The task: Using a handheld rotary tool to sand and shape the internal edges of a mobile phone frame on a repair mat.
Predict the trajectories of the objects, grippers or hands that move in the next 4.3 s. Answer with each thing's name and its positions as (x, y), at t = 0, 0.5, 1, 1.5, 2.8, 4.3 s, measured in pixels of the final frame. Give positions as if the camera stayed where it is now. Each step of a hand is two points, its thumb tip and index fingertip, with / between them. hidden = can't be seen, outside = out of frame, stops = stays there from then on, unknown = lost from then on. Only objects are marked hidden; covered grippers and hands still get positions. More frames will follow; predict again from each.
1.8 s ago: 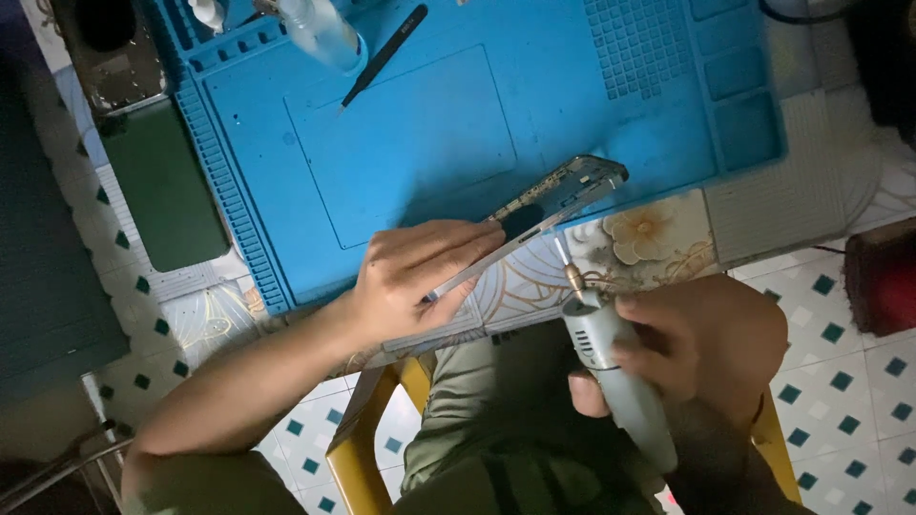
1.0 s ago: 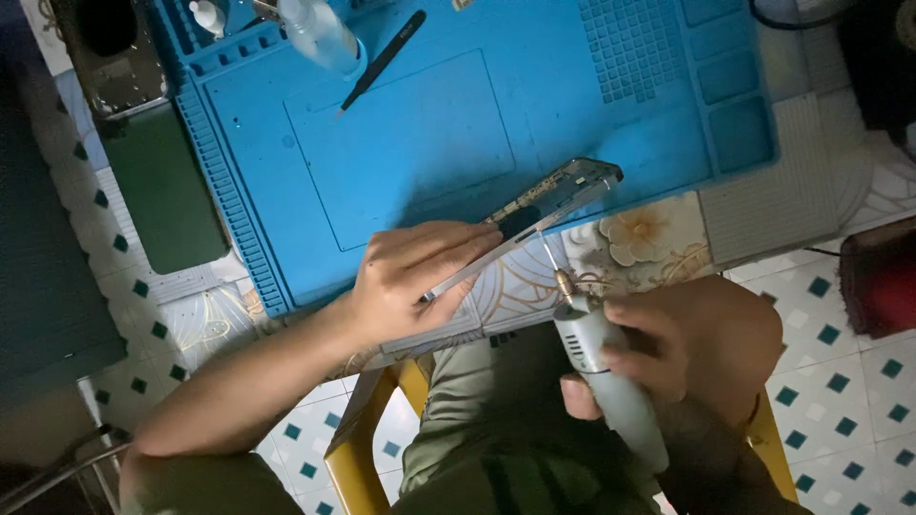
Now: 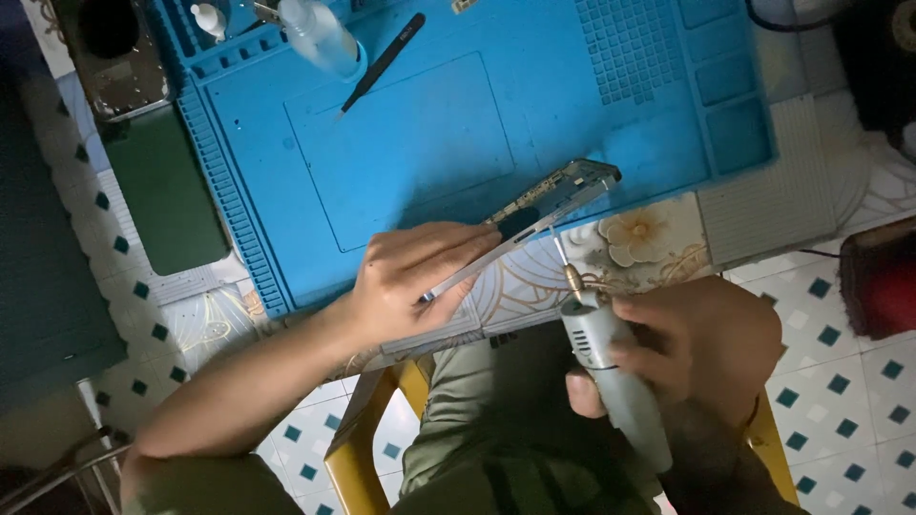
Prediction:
right hand: (581, 369)/(611, 350) (625, 338)/(614, 362) (596, 355)/(637, 349) (578, 366)/(611, 369) (573, 361)/(612, 352) (580, 366)/(604, 356)

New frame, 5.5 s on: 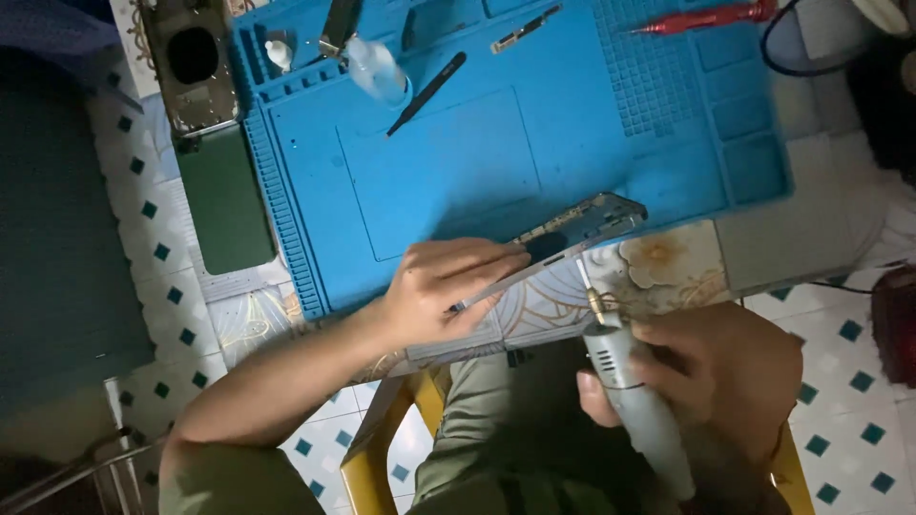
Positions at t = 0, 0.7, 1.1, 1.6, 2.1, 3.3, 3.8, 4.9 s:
right hand: (627, 362)/(624, 392) (600, 381)/(613, 375) (590, 375)/(628, 364) (593, 375)/(624, 371) (597, 374)/(605, 374) (614, 359)/(619, 371) (620, 378)/(624, 362) (601, 367)/(597, 364)

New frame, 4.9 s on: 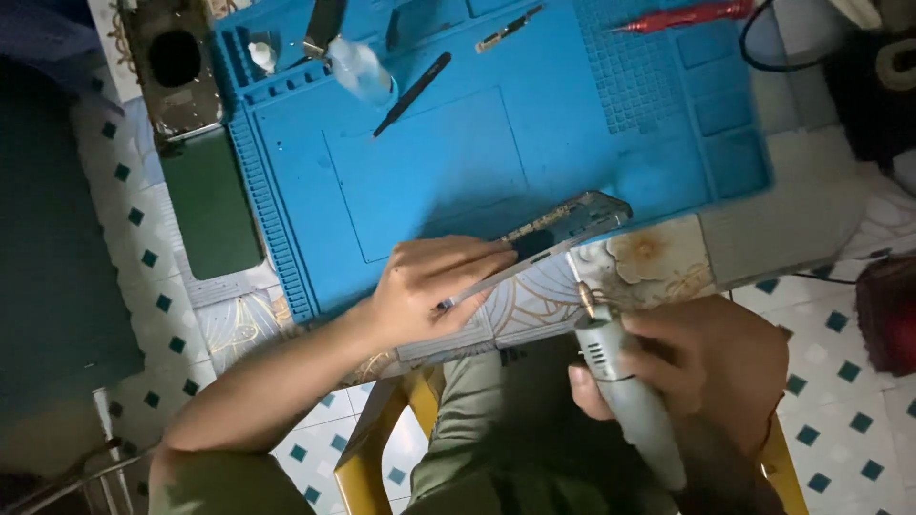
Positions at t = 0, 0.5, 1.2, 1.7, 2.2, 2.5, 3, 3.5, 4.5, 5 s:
gray handheld rotary tool: (625, 391) (640, 388) (635, 390) (625, 392) (629, 391) (628, 394) (631, 392) (631, 393) (638, 394) (662, 405)
right hand: (595, 361)/(591, 359) (618, 348)/(594, 363) (589, 363)/(599, 368) (580, 369)/(582, 378) (584, 365)/(584, 378) (585, 377)/(589, 376) (592, 366)/(621, 364) (590, 370)/(595, 374) (621, 357)/(606, 365) (614, 350)/(580, 373)

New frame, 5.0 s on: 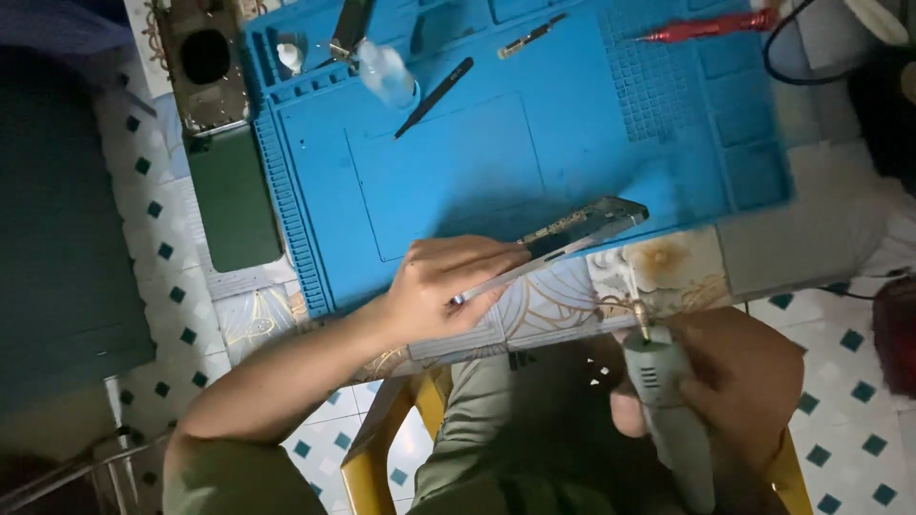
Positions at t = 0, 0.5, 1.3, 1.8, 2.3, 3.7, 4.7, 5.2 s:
gray handheld rotary tool: (668, 409) (654, 406) (638, 413) (653, 410) (636, 410) (642, 407) (633, 408) (642, 404)
right hand: (622, 353)/(587, 375) (618, 390)/(635, 375) (591, 377)/(639, 371) (615, 388)/(617, 413) (585, 383)/(633, 375) (596, 377)/(643, 369) (591, 378)/(637, 370) (594, 373)/(596, 381)

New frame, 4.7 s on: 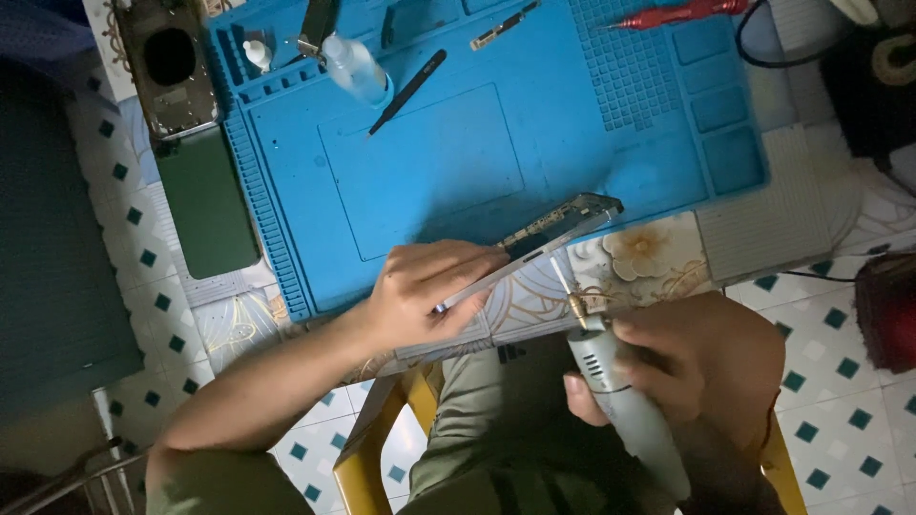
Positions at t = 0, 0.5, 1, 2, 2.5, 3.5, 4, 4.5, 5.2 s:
right hand: (581, 370)/(625, 361) (584, 366)/(585, 374) (583, 368)/(623, 362) (594, 366)/(633, 358) (587, 368)/(597, 376) (584, 377)/(598, 378) (621, 348)/(599, 360) (594, 371)/(612, 361) (586, 372)/(608, 368)

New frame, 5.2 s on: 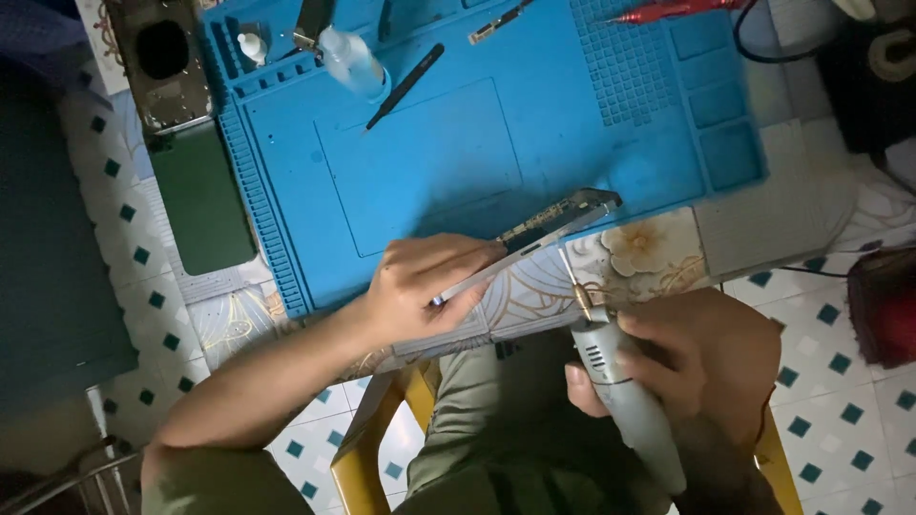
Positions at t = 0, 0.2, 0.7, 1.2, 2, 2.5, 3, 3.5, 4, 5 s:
right hand: (584, 366)/(606, 362) (597, 365)/(596, 363) (573, 361)/(621, 356) (572, 366)/(592, 364) (564, 363)/(607, 358) (570, 364)/(589, 362) (578, 377)/(580, 365) (572, 364)/(584, 362) (572, 366)/(582, 365) (597, 359)/(604, 359)

